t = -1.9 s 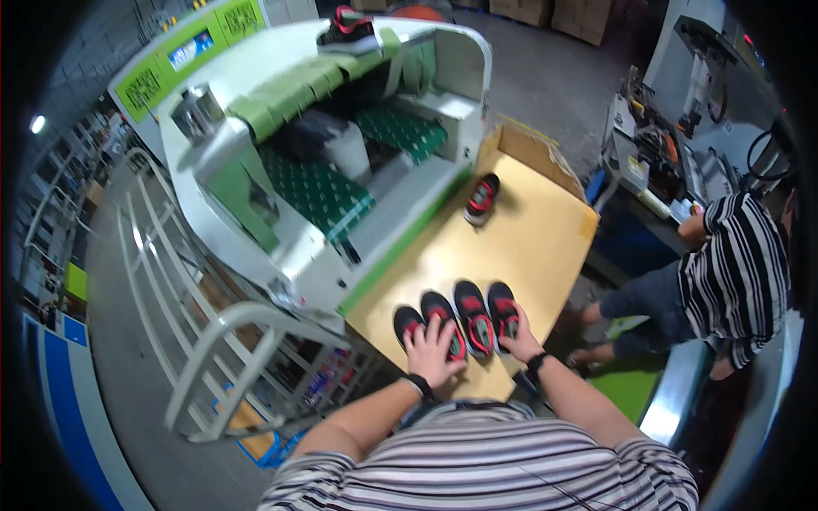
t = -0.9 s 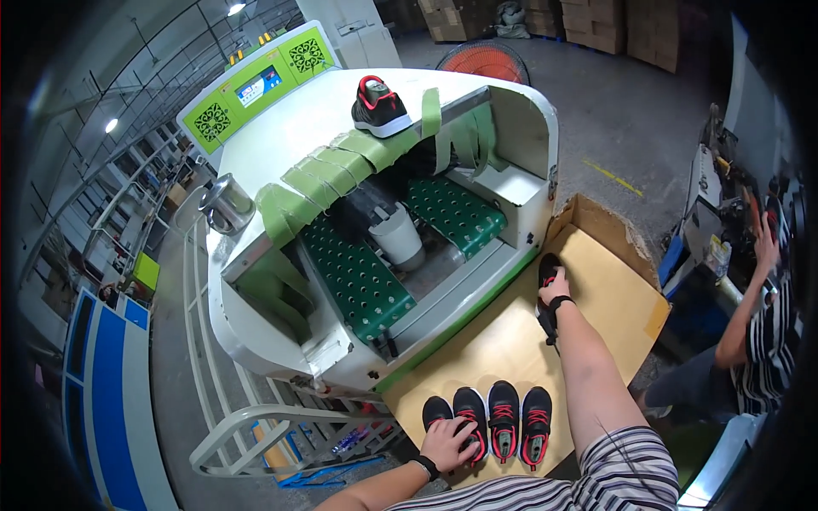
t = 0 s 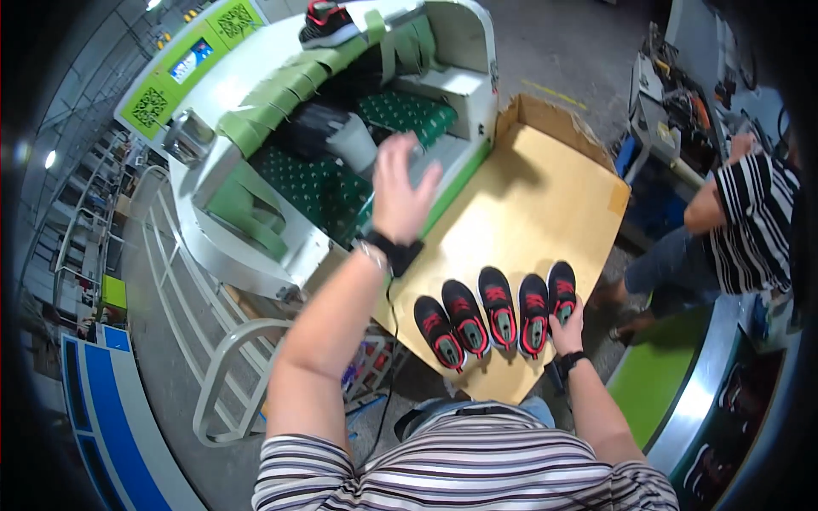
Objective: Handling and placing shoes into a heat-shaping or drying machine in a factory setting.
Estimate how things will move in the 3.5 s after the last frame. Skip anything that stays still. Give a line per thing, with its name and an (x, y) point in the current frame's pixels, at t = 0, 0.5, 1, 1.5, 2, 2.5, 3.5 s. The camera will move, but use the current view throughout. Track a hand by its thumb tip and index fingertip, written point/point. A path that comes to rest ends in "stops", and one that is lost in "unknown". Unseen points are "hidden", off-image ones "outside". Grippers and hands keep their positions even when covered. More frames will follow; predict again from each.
black and red sneaker: (562, 293) (557, 299) (555, 294) (564, 291) (560, 293) (401, 102) (356, 90)
black and red sneaker: (329, 23) (305, 31) (408, 173) (447, 306) (428, 308) (320, 190) (294, 159)
black and red sneaker: hidden (539, 182) (539, 182) (539, 182) (539, 182) (539, 182) (563, 294)
left hand: (436, 170)/(414, 141) (327, 25)/(288, 33) (398, 200)/(384, 156) (465, 341)/(427, 294) (442, 327)/(414, 297) (347, 187)/(300, 195) (451, 346)/(434, 314)
right hand: (551, 320)/(576, 295) (543, 325)/(572, 298) (544, 320)/(572, 296) (553, 318)/(579, 292) (553, 317)/(581, 297) (409, 119)/(418, 77) (554, 324)/(579, 287)

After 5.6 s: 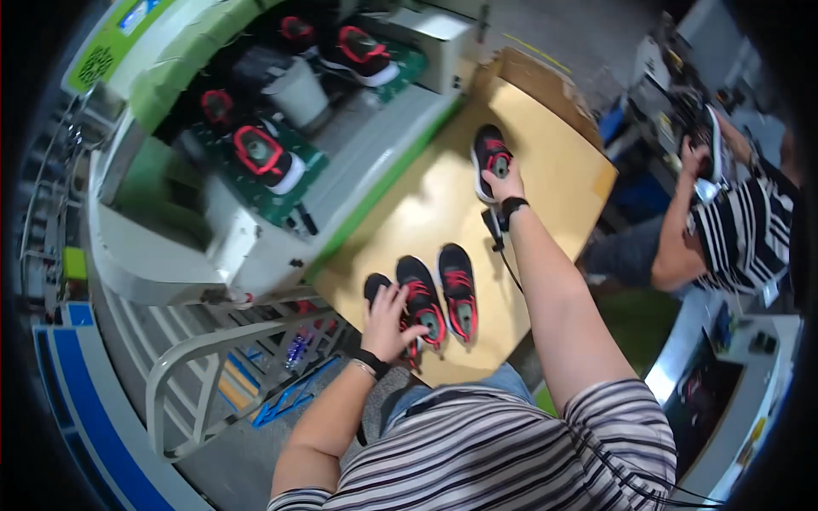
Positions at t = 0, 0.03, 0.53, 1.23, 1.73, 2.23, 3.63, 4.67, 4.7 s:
black and red sneaker: (382, 296) (382, 296) (382, 296) (382, 296) (382, 296) (382, 296) (356, 307) (288, 181) (287, 181)
black and red sneaker: (421, 299) (421, 299) (421, 299) (421, 299) (421, 299) (421, 299) (412, 299) (365, 67) (366, 69)
black and red sneaker: (458, 293) (458, 293) (458, 293) (451, 293) (446, 230) (349, 72) hidden (291, 48) (291, 48)
black and red sneaker: (492, 161) (502, 164) (501, 294) (311, 202) (282, 182) (262, 178) (222, 138) stops
left hand: (432, 333)/(410, 288) (427, 333)/(404, 289) (512, 331)/(494, 280) (357, 226)/(289, 180) (304, 178)/(242, 173) (275, 166)/(230, 166) (378, 322)/(337, 283) (325, 189)/(257, 166) (322, 189)/(255, 166)
right hand: (479, 174)/(506, 153) (479, 182)/(503, 161) (493, 350)/(512, 321) (448, 315)/(472, 279) (479, 230)/(491, 209) (381, 88)/(402, 67) (416, 330)/(433, 286) (382, 79)/(393, 53) (377, 81)/(388, 54)

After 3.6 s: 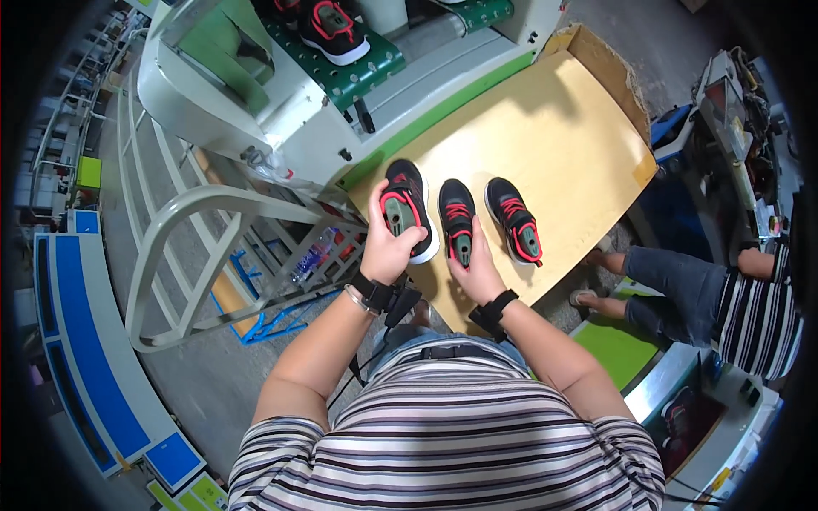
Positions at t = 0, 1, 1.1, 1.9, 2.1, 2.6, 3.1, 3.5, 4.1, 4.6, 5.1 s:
black and red sneaker: (405, 208) (374, 62) (373, 62) (334, 34) stops
black and red sneaker: (458, 221) outside outside outside stops
black and red sneaker: (514, 221) (514, 221) (514, 221) (500, 213) (515, 223) (510, 225) (501, 237) (490, 229) (498, 244) (520, 250) (522, 260)
black and red sneaker: hidden hidden hidden (502, 122) (493, 121) (513, 158) (475, 261) (468, 251) (461, 248) (471, 254) (471, 254)
black and red sneaker: hidden hidden hidden hidden hidden hidden hidden hidden (709, 145) (709, 145) (525, 129)
left hand: (424, 230)/(390, 180) (410, 80)/(348, 39) (407, 79)/(344, 39) (451, 104)/(429, 49) (482, 149)/(472, 104) (490, 166)/(502, 143) (493, 240)/(506, 198) (464, 236)/(445, 196) (475, 255)/(476, 255) (464, 195)/(443, 168) (531, 150)/(485, 129)
right hand: (451, 258)/(479, 217) (484, 7)/outside (478, 7)/outside (505, 237)/(521, 200) (513, 254)/(529, 220) (504, 252)/(520, 230) (464, 283)/(511, 229) (463, 275)/(511, 229) (483, 268)/(510, 254) (510, 271)/(536, 258) (511, 289)/(543, 269)

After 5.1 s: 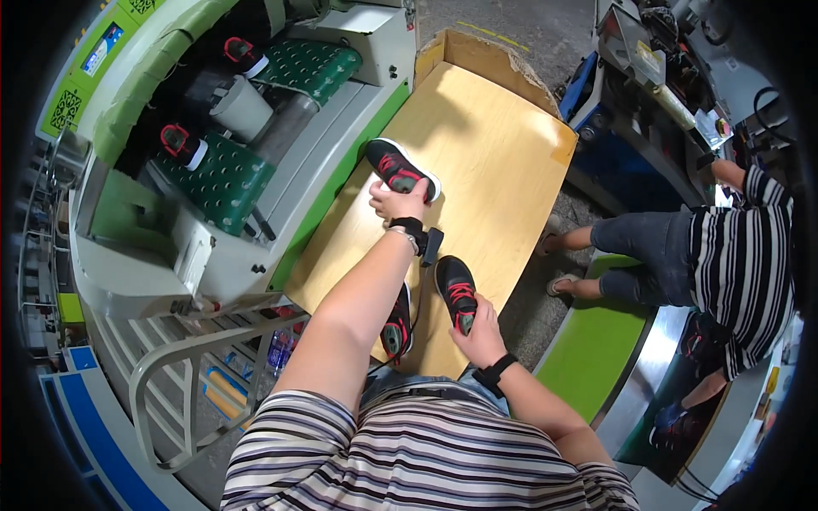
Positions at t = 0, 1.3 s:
black and red sneaker: (458, 294) (264, 64)
black and red sneaker: (397, 322) (373, 316)
black and red sneaker: (401, 172) (220, 149)
left hand: (424, 183)/(374, 184) (410, 349)/(402, 324)
right hand: (457, 326)/(480, 293) (443, 317)/(438, 270)

